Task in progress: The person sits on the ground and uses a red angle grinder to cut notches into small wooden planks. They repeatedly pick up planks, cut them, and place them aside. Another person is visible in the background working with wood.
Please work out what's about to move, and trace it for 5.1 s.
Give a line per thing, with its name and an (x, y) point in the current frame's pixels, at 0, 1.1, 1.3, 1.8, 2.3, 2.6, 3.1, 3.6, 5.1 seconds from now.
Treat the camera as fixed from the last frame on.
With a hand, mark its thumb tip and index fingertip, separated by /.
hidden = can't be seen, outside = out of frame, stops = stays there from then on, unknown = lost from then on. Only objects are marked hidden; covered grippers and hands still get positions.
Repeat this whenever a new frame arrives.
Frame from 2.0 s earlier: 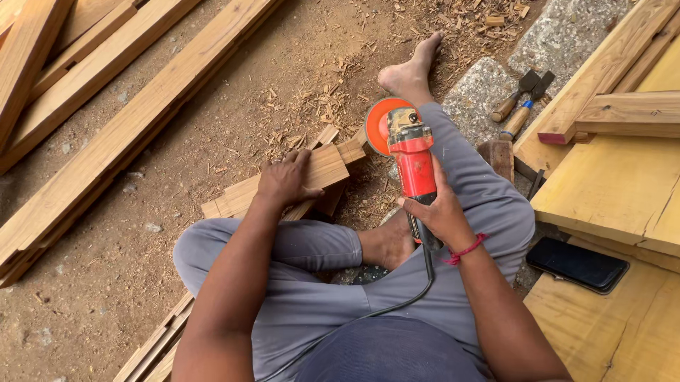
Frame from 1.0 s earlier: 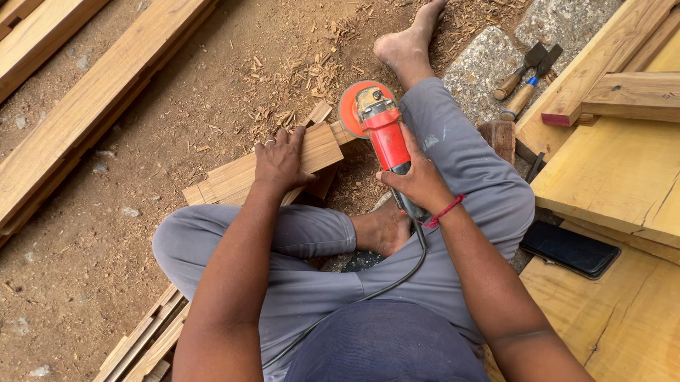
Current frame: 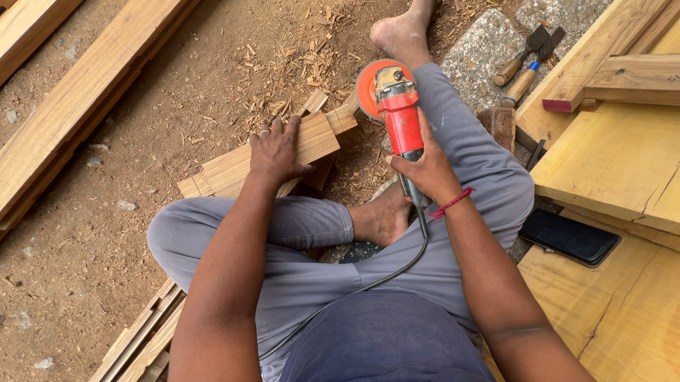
red angle grinder: (401, 119) (385, 143) (378, 147) (417, 133) (405, 131) (385, 142) (402, 125) (369, 126) outside
short wooden plank with tenon ends: (268, 157) (263, 153) (262, 152) (266, 158) (271, 162) (263, 163) (265, 154) (265, 151) (182, 253)
left hand: (310, 172)/(296, 116) (308, 169)/(294, 113) (307, 169)/(293, 113) (331, 171)/(311, 106) (417, 230)/(397, 205) (291, 112)/(278, 120) (284, 115)/(286, 141) (284, 112)/(285, 137) outside/(50, 375)
right hand: (387, 162)/(420, 106) (382, 188)/(407, 128) (376, 191)/(398, 130) (402, 176)/(436, 120) (389, 174)/(424, 121) (381, 185)/(406, 126) (389, 168)/(420, 113) (366, 171)/(389, 111) (182, 300)/(127, 272)

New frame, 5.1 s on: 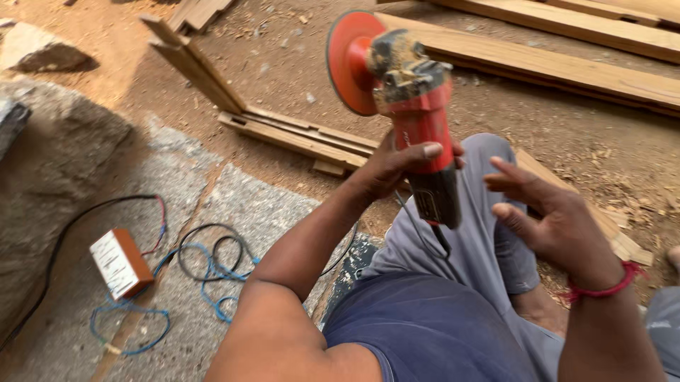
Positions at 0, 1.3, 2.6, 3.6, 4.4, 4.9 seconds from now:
short wooden plank with tenon ends: (579, 207) outside outside (671, 268) (650, 256) (649, 255)
left hand: (428, 151)/(438, 133) (353, 186)/(334, 171) outside (606, 276)/(622, 257) (588, 267)/(598, 254) (584, 269)/(601, 254)
right hand: (509, 210)/(524, 161) outside outside (642, 306)/(674, 295) (627, 290)/(654, 278) (634, 294)/(662, 289)

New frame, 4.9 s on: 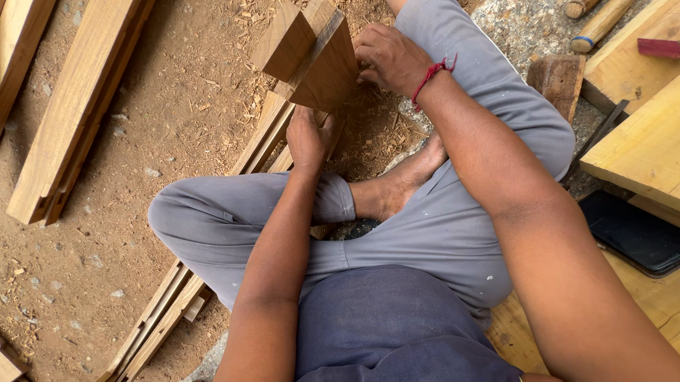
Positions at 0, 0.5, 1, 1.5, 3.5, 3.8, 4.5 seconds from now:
short wooden plank with tenon ends: (314, 64) (314, 68) (297, 25) (288, 41) (251, 52) (259, 47) (292, 45)
left hand: (330, 118)/(315, 99) (337, 95)/(322, 80) (234, 35)/(263, 28) (259, 105)/(252, 112) (308, 96)/(302, 102) (308, 101)/(300, 102) (300, 106)/(280, 95)
right hand: (362, 78)/(355, 59) (381, 52)/(377, 35) (350, 122)/outside (277, 91)/outside outside outside (324, 79)/(311, 59)

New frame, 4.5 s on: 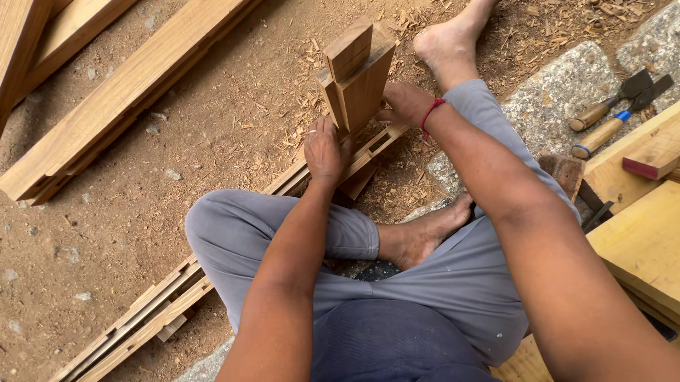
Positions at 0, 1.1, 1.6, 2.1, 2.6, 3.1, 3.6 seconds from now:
short wooden plank with tenon ends: (358, 83) (364, 100) (393, 40) (378, 64) (369, 70) (359, 69) (340, 89)
left hand: (348, 135)/(335, 121) (346, 153)/(328, 142) (350, 130)/(315, 101) (367, 118)/(333, 72) (362, 114)/(337, 74) (356, 105)/(335, 70) (349, 131)/(319, 86)
right hand: (375, 118)/(369, 99) (398, 87)/(379, 77) (440, 16)/(406, 4) (418, 51)/(405, 33) (402, 60)/(384, 48) (562, 86)/(515, 63) (407, 150)/(421, 80)

